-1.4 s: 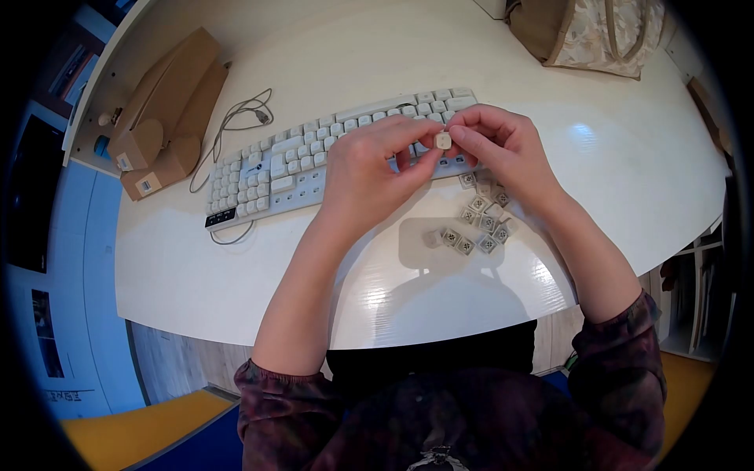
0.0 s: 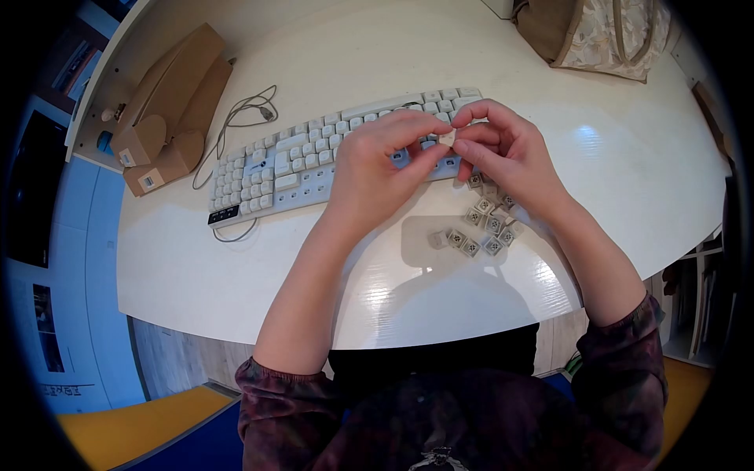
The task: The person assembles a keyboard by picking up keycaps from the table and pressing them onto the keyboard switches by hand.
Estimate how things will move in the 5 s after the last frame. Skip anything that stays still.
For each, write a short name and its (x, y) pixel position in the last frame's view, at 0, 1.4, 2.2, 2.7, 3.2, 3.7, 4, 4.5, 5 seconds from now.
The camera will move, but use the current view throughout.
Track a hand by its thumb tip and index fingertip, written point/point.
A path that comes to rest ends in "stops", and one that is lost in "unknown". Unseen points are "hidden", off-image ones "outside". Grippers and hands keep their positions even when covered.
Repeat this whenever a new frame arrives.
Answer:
white keycap: (447, 138) (395, 151) stops
white keycap: (437, 240) (437, 240) (437, 240) (437, 240) (437, 240) (437, 240) (440, 235) (427, 170) (424, 160)
left hand: (441, 153)/(442, 129) (389, 160)/(390, 143) (396, 163)/(389, 148) (392, 162)/(388, 149) (382, 150)/(389, 130) (422, 219)/(424, 198) (428, 246)/(425, 224) (415, 187)/(407, 167) (415, 177)/(413, 152)
right hand: (459, 147)/(454, 129) (454, 151)/(447, 134) (450, 162)/(438, 143) (417, 183)/(410, 155) (413, 177)/(409, 159) (418, 169)/(412, 155) (423, 166)/(409, 150) (431, 162)/(427, 161) (434, 154)/(421, 154)

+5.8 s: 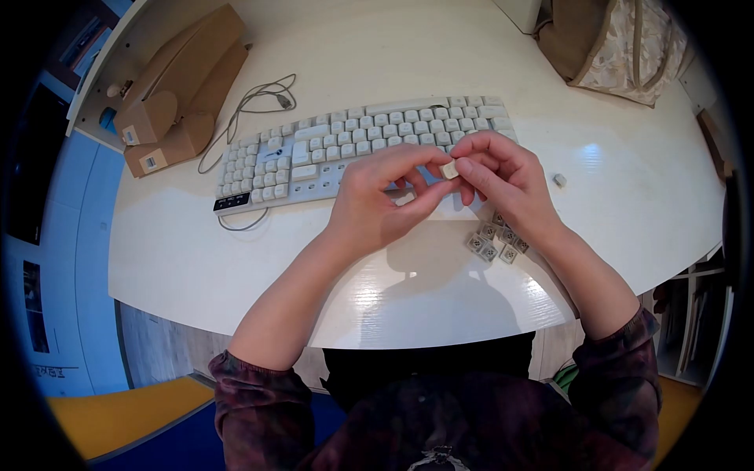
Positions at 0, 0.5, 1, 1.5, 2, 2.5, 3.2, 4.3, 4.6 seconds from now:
white keycap: (422, 153) (422, 153) (422, 153) (422, 153) (422, 153) hidden hidden (424, 132) (441, 140)
white keycap: (449, 170) (442, 170) (447, 178) (411, 139) (406, 154) (400, 155) (405, 158) (410, 134) (427, 141)
pile of loose keycaps: (497, 235) (497, 235) (497, 235) (497, 235) (497, 235) (497, 235) (497, 235) (501, 230) (441, 243)
left hand: (445, 187)/(442, 163) (441, 185)/(436, 162) (438, 193)/(447, 166) (407, 155)/(405, 132) (403, 165)/(398, 147) (396, 162)/(394, 148) (391, 155)/(386, 124) (390, 169)/(356, 108) (396, 164)/(372, 110)
right hand: (461, 165)/(455, 163) (456, 169)/(450, 162) (455, 175)/(454, 165) (459, 166)/(454, 133) (459, 171)/(452, 155) (438, 181)/(415, 155) (429, 182)/(417, 162) (512, 186)/(510, 162) (423, 216)/(428, 185)

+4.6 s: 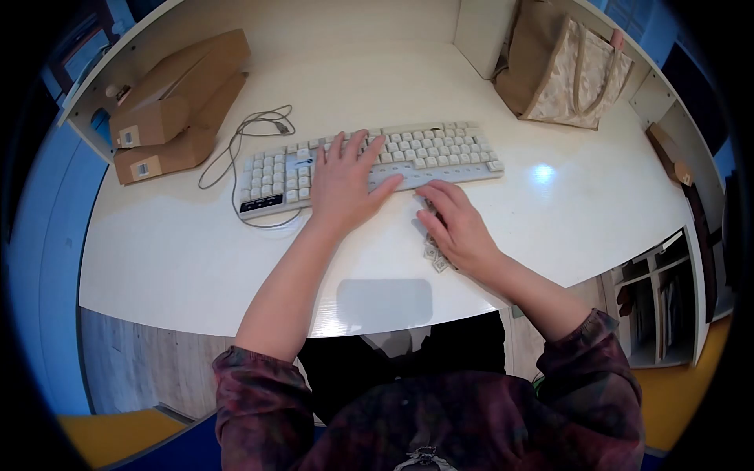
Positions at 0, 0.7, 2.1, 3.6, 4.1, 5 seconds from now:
white keyboard: (370, 164) (393, 169) stops
white keycap: (431, 161) hidden (464, 165) stops
white keycap: (419, 162) hidden (454, 167) stops
white keycap: hidden (397, 204) (397, 203) (424, 160) (421, 154) (458, 125)
pile of loose keycaps: (436, 238) (419, 246) stops
left hand: (397, 180)/(379, 136) (350, 139)/(348, 122) (387, 156)/(389, 150) (415, 161)/(428, 153) (416, 164)/(417, 146) (392, 149)/(386, 129)
right hand: (423, 216)/(425, 193) (404, 163)/(401, 161) (417, 210)/(403, 203) (429, 167)/(422, 142) (429, 161)/(423, 144) (459, 132)/(458, 121)

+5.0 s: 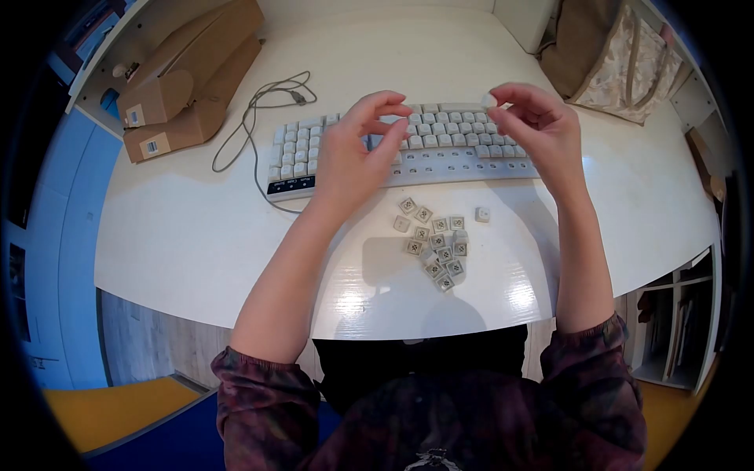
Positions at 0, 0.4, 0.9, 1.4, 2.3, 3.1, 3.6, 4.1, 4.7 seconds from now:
white keycap: (489, 101) (465, 144) (468, 148) (468, 149) (470, 148) stops
left hand: (405, 127)/(400, 101) (397, 137)/(397, 112) (402, 142)/(404, 121) (403, 142)/(404, 124) stops
right hand: (490, 110)/(489, 96) (473, 151)/(471, 140) (479, 156)/(475, 144) (477, 154)/(477, 145) (476, 155)/(471, 145) (476, 156)/(475, 146) stops

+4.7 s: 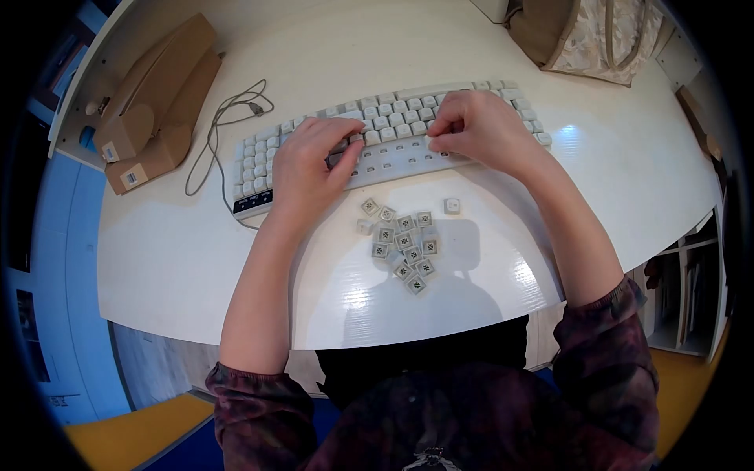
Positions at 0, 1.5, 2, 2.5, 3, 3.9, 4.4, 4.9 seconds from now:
white keycap: (452, 205) (411, 158) (411, 154) (409, 154) (404, 145) (423, 134) (415, 139) (417, 139)
left hand: (354, 145)/(357, 128) (395, 162)/(410, 147) (395, 170)/(411, 142) (393, 170)/(407, 140) (393, 169)/(392, 137) (360, 135)/(352, 102) (406, 181)/(407, 141) (404, 178)/(407, 141)
right hand: (439, 143)/(440, 134) (409, 175)/(418, 149) (414, 166)/(406, 138) (415, 166)/(403, 137) (410, 160)/(411, 134) (430, 147)/(427, 128) (424, 147)/(424, 137) (424, 145)/(423, 136)

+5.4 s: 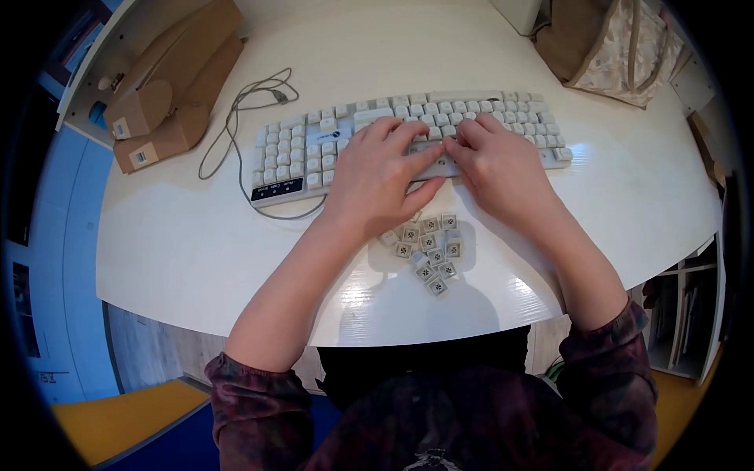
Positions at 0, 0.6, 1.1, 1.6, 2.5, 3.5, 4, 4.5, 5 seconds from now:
white keycap: (412, 214) (412, 213) (438, 159) (445, 154) (437, 145) (438, 158) (434, 139) (455, 122) (428, 145)
left hand: (432, 178)/(435, 149) (405, 140)/(413, 120) (429, 164)/(422, 153) (435, 170)/(433, 155) (424, 161)/(429, 144) (432, 158)/(438, 149) (428, 155)/(427, 133) (414, 147)/(417, 114) (400, 158)/(418, 141)
right hand: (459, 154)/(461, 153) (416, 220)/(423, 204) (435, 173)/(442, 150) (441, 167)/(450, 145) (450, 158)/(444, 135) (441, 169)/(438, 145) (448, 156)/(446, 133) (456, 136)/(458, 119) (437, 153)/(436, 138)

